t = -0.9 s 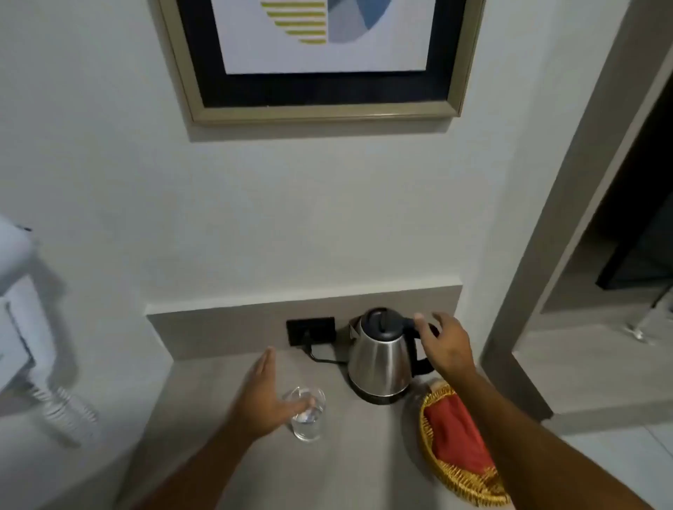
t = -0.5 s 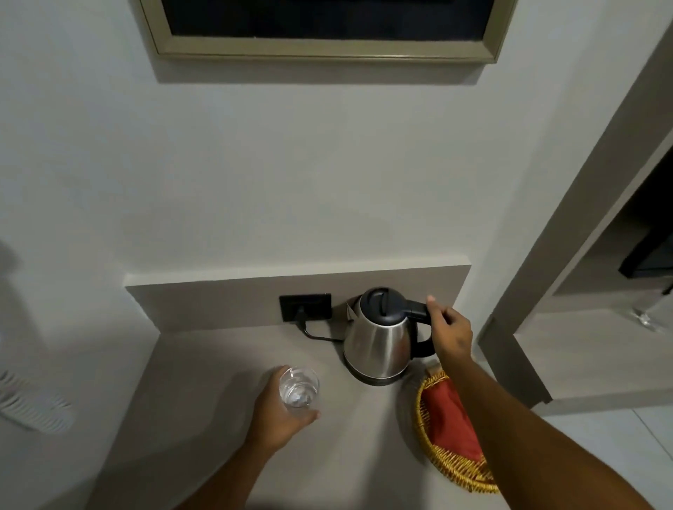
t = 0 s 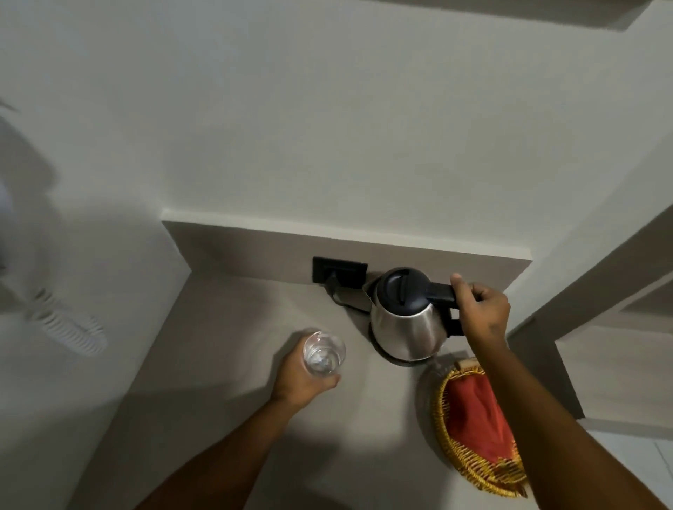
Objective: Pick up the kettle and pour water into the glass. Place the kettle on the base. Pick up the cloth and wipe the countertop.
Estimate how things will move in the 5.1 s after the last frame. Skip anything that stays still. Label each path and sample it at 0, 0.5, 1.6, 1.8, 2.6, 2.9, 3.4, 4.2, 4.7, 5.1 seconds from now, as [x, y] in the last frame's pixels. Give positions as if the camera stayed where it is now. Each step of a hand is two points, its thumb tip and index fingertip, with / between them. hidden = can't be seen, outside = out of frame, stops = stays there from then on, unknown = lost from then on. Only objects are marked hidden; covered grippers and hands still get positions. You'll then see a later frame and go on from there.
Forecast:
stainless steel kettle: [407, 315] [374, 320] [373, 292] [374, 289] [370, 307] [391, 314] [410, 312] [415, 316] stops
red cloth: [478, 416] [478, 416] [478, 416] [478, 416] [478, 416] [478, 416] [478, 416] [467, 398] [479, 384] [372, 386]
left hand: [340, 383]/[322, 339] [335, 385]/[320, 344] [338, 388]/[321, 350] [338, 387]/[321, 349] [337, 388]/[322, 348] [336, 387]/[319, 343] [337, 385]/[321, 341] [325, 391]/[298, 340] stops
right hand: [454, 276]/[451, 301] [347, 291]/[382, 300] [313, 299]/[352, 291] [314, 297]/[354, 290] [331, 299]/[371, 300] [410, 272]/[420, 289] [467, 280]/[466, 303] [454, 391]/[474, 380] [463, 381]/[487, 370] [353, 399]/[372, 372]

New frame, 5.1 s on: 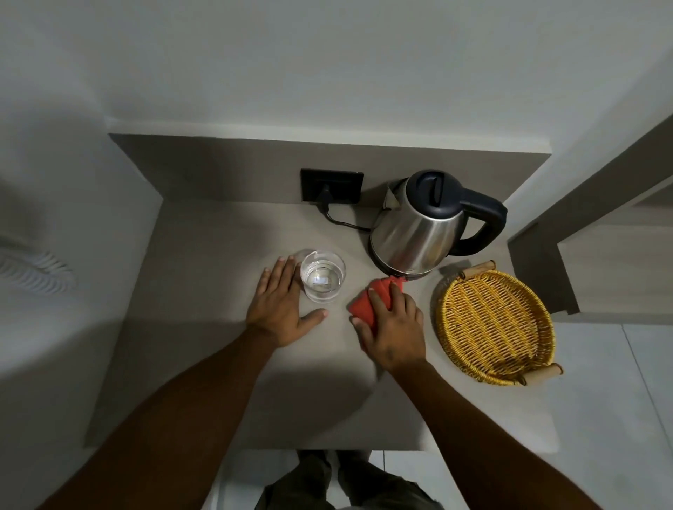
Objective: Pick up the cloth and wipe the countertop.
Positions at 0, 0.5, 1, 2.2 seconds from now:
clear drinking glass: [322, 277] [321, 270] [284, 249] [324, 280]
red cloth: [376, 300] [358, 308] [344, 278] [372, 293]
left hand: [327, 309]/[297, 264] [338, 294]/[317, 255] [307, 273]/[281, 233] [343, 303]/[321, 260]
right hand: [357, 313]/[374, 287] [343, 329]/[354, 300] [332, 295]/[341, 269] [359, 303]/[373, 280]

